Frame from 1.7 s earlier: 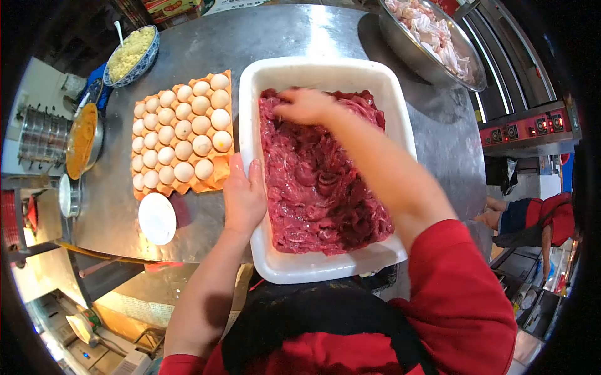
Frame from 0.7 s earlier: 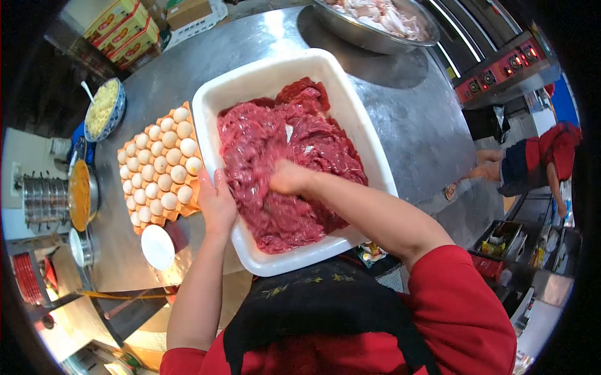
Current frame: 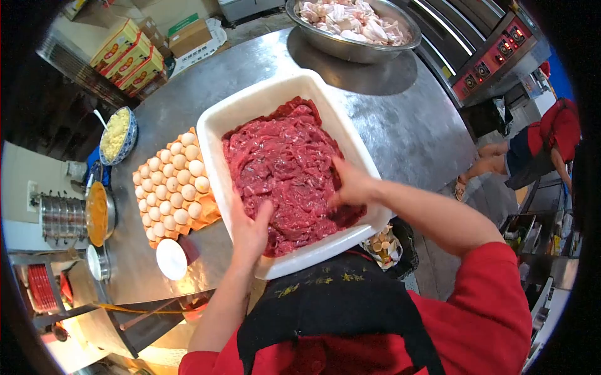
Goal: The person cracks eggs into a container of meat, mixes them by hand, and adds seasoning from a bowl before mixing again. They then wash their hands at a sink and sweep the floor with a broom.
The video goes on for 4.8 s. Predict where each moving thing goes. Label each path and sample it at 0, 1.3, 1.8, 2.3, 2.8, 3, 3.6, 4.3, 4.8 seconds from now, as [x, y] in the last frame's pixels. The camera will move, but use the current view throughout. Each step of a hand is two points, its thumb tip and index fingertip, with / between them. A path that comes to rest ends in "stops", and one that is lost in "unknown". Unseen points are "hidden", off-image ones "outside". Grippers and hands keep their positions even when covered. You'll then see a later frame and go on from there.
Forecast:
sliced raw red meat: [289, 176] [281, 165] [269, 167] [276, 166] [289, 163] [290, 173] [293, 170] [295, 185] [297, 181]
left hand: [263, 202]/[239, 185] [275, 191]/[287, 195] [267, 188]/[264, 168] [255, 167]/[259, 172] [290, 201]/[286, 176] [270, 167]/[250, 149] [275, 164]/[273, 152] [319, 216]/[324, 202] [262, 151]/[254, 137]
right hand: [327, 207]/[330, 162] [280, 229]/[281, 202] [270, 137]/[272, 121] [265, 183]/[265, 162] [271, 126]/[265, 110] [290, 162]/[283, 130] [280, 137]/[263, 114] [265, 138]/[262, 132] [313, 190]/[284, 182]

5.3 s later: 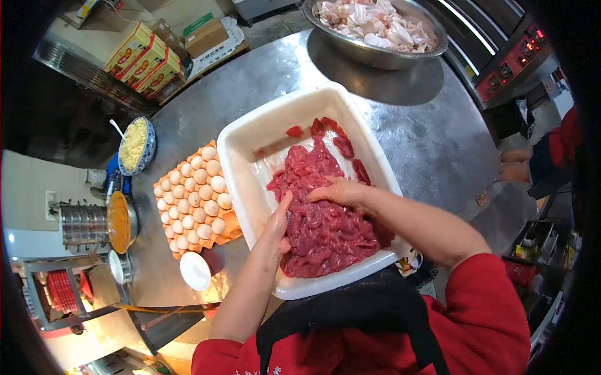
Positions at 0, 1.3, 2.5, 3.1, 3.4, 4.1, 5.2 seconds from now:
sliced raw red meat: [321, 214] [304, 196] [299, 184] [310, 187] [312, 194] [310, 193] [292, 203]
left hand: [292, 190]/[307, 195] [278, 157]/[288, 153] [280, 166]/[276, 148] [264, 195]/[263, 182] [274, 218]/[276, 206] [225, 255]/[224, 245] [321, 365]/[322, 365]
right hand: [307, 198]/[314, 184] [277, 175]/[269, 161] [277, 132]/[277, 125] [321, 260]/[311, 247] [323, 146]/[310, 137] [318, 154]/[312, 146] [298, 244]/[279, 226]

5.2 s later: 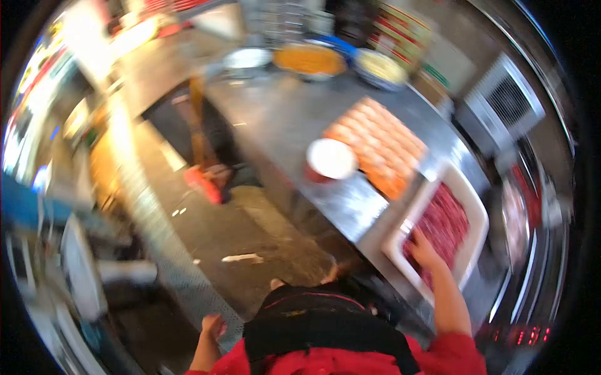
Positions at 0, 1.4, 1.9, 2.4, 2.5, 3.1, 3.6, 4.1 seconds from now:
left hand: [220, 320]/[220, 321] [91, 309]/[94, 308] [59, 253]/[60, 249] [64, 252]/[66, 255] [64, 249]/[63, 254] [67, 268]/[65, 256] [62, 256]/[65, 254] [60, 258]/[61, 251]
right hand: [407, 243]/[410, 223] [43, 253]/[37, 252] [40, 254]/[39, 254] [69, 260]/[70, 261] [66, 261]/[67, 263] [54, 257]/[58, 265] [83, 268]/[81, 268] [74, 261]/[73, 261]

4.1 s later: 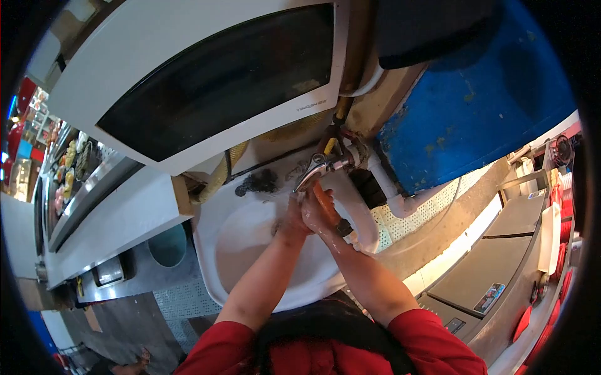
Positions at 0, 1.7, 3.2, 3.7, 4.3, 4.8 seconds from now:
left hand: [304, 182]/[319, 182] [288, 186]/[296, 195] [219, 274]/[222, 271] outside outside outside
right hand: [300, 199]/[303, 185] [295, 184]/[280, 189] [326, 158]/[324, 153] [207, 270]/[201, 257] [161, 325]/[160, 322] [157, 360]/[155, 355]

